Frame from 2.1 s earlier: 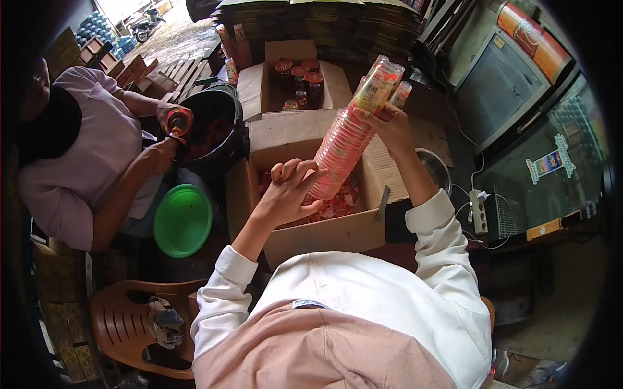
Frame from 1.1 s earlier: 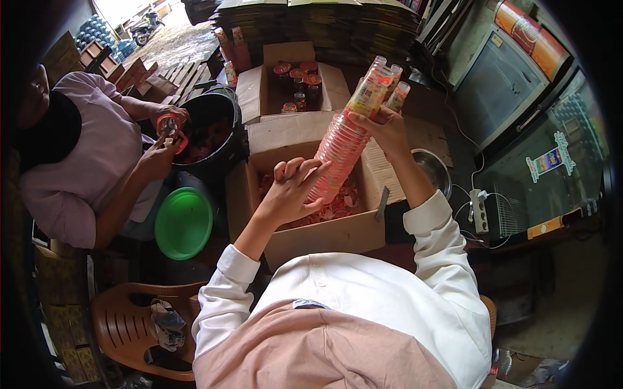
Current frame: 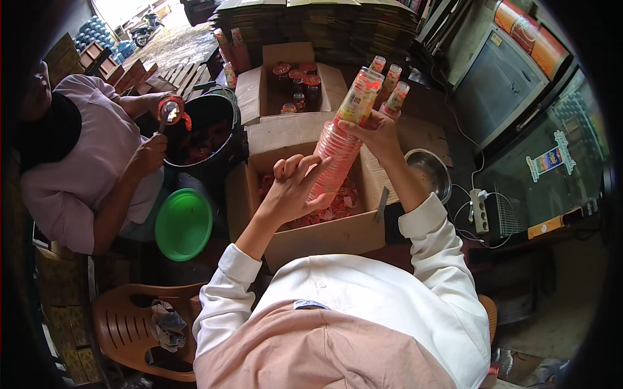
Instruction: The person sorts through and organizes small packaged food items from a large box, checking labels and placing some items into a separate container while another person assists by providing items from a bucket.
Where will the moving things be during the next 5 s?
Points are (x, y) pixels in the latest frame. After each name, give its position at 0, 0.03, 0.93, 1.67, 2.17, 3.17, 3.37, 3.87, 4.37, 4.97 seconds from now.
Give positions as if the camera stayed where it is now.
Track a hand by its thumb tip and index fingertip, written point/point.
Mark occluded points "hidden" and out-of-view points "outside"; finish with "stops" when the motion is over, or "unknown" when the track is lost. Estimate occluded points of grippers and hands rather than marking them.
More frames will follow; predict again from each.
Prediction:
tall stack of pink plastic cups: (343, 136) (342, 136) (342, 137) (339, 140) (340, 142) (375, 91) (370, 103) (370, 111) stops
left hand: (324, 199)/(328, 159) (325, 199)/(328, 159) (323, 199)/(327, 163) (327, 192)/(330, 154) (325, 195)/(326, 158) (288, 186)/(265, 156) (291, 185)/(269, 156) (305, 186)/(288, 156) (322, 152)/(309, 123) (372, 115)/(356, 84)
right hand: (343, 124)/(346, 114) (343, 124)/(346, 114) (341, 126)/(344, 116) (336, 131)/(340, 122) (334, 134)/(340, 123) (370, 79)/(382, 75) (362, 90)/(375, 86) (364, 101)/(380, 94) (386, 134)/(408, 126) (376, 130)/(392, 117)

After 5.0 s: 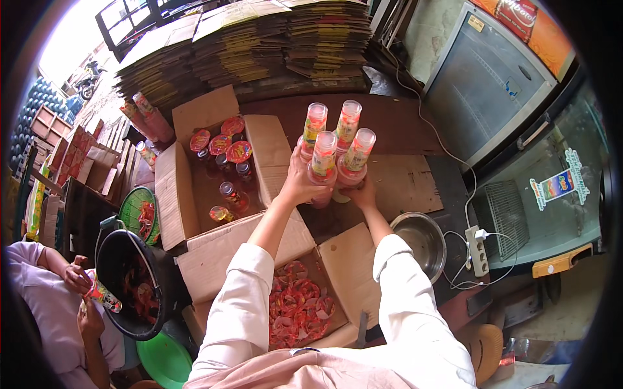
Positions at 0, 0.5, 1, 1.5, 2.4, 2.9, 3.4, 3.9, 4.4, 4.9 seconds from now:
drink cup with red foil lid: (240, 158) (240, 158) (240, 158) (242, 153) outside outside outside (212, 361) (204, 357) (210, 362)
small knife: (362, 330) (362, 330) (362, 330) (362, 330) (362, 330) (366, 296) (381, 304) (258, 362) (204, 370) (208, 372)
left hand: (329, 187)/(298, 143) (318, 206)/(282, 162) (226, 321)/(181, 292) (225, 330)/(187, 309) outside outside outside/(208, 387) (241, 367)/(205, 346) (232, 361)/(194, 341) (238, 367)/(201, 346)
right hand: (340, 190)/(357, 165) (356, 176)/(376, 160) (257, 174)/(257, 158) (242, 161)/(250, 130) outside (366, 298)/(379, 288) (379, 305)/(390, 293) (270, 360)/(258, 356) (224, 374)/(198, 368) (228, 378)/(203, 370)

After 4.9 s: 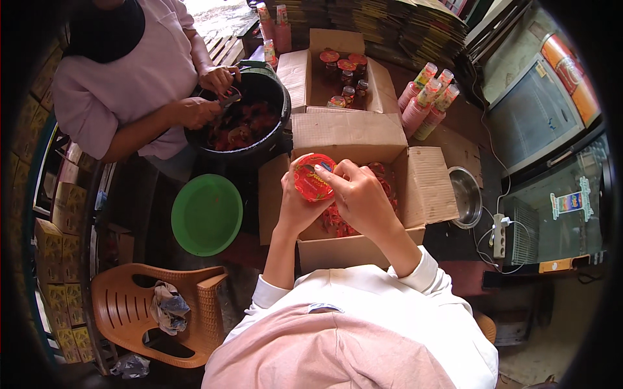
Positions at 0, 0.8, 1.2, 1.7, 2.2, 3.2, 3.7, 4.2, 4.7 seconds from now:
drink cup with red foil lid: (315, 179) (315, 179) (315, 180) (310, 181) (323, 194) stops
small knife: (324, 174) (321, 174) (321, 174) (335, 185) (331, 194) (325, 191) stops
left hand: (338, 196)/(317, 161) (336, 195)/(314, 163) (338, 197)/(316, 163) (330, 195)/(308, 164) (333, 222)/(335, 179) (335, 221)/(338, 181) (332, 225)/(336, 177) (332, 221)/(334, 181) (332, 225)/(336, 175)
right hand: (335, 192)/(321, 170) (337, 192)/(320, 172) (339, 191)/(322, 174) (360, 199)/(339, 184) (359, 204)/(330, 198) (350, 195)/(323, 195) (349, 192)/(324, 193) (352, 194)/(325, 193) (344, 192)/(324, 194)

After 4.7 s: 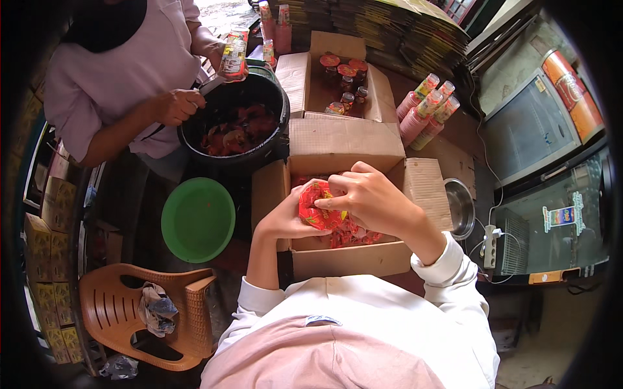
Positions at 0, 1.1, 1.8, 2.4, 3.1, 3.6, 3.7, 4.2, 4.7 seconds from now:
drink cup with red foil lid: (322, 205) (290, 190) (226, 138) (234, 137) (226, 136) (217, 137) (217, 131) (220, 140) (221, 142)
small knife: (324, 204) (364, 192) (356, 229) (404, 256) (403, 251) (413, 250) (415, 247) (421, 254) (428, 253)
left hand: (329, 238)/(335, 186) (307, 214)/(297, 173) (245, 145)/(228, 141) (236, 150)/(221, 123) (227, 145)/(210, 138) (225, 140)/(203, 127) (225, 144)/(204, 130) (227, 143)/(208, 128) (228, 159)/(212, 150)
right hand: (343, 206)/(323, 206) (382, 198)/(359, 190) (369, 238)/(355, 227) (408, 261)/(404, 246) (410, 256)/(405, 243) (419, 257)/(417, 243) (420, 255)/(418, 241) (424, 261)/(426, 246) (430, 260)/(432, 246)

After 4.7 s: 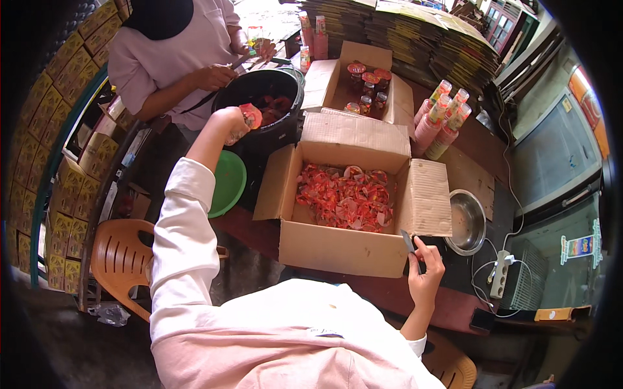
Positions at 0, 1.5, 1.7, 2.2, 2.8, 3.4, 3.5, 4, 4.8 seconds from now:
drink cup with red foil lid: (244, 121) (343, 186) (345, 188) (345, 195) (352, 190) (356, 198) (355, 191) (352, 183) (347, 185)
small knife: (412, 246) (379, 183) (379, 184) (377, 187) (383, 173) (385, 177) (388, 178) (381, 179) (376, 179)
left hand: (248, 134)/(237, 127) (357, 212)/(360, 194) (358, 215)/(361, 199) (356, 216)/(358, 199) (361, 212)/(363, 192) (362, 224)/(367, 202) (363, 220)/(367, 199) (361, 205)/(365, 191) (357, 206)/(362, 188)
right hand: (413, 254)/(416, 238) (376, 197)/(384, 187) (378, 195)/(384, 187) (376, 202)/(382, 192) (381, 191)/(388, 176) (384, 192)/(391, 177) (386, 188)/(394, 176) (378, 195)/(386, 182) (375, 193)/(382, 184)

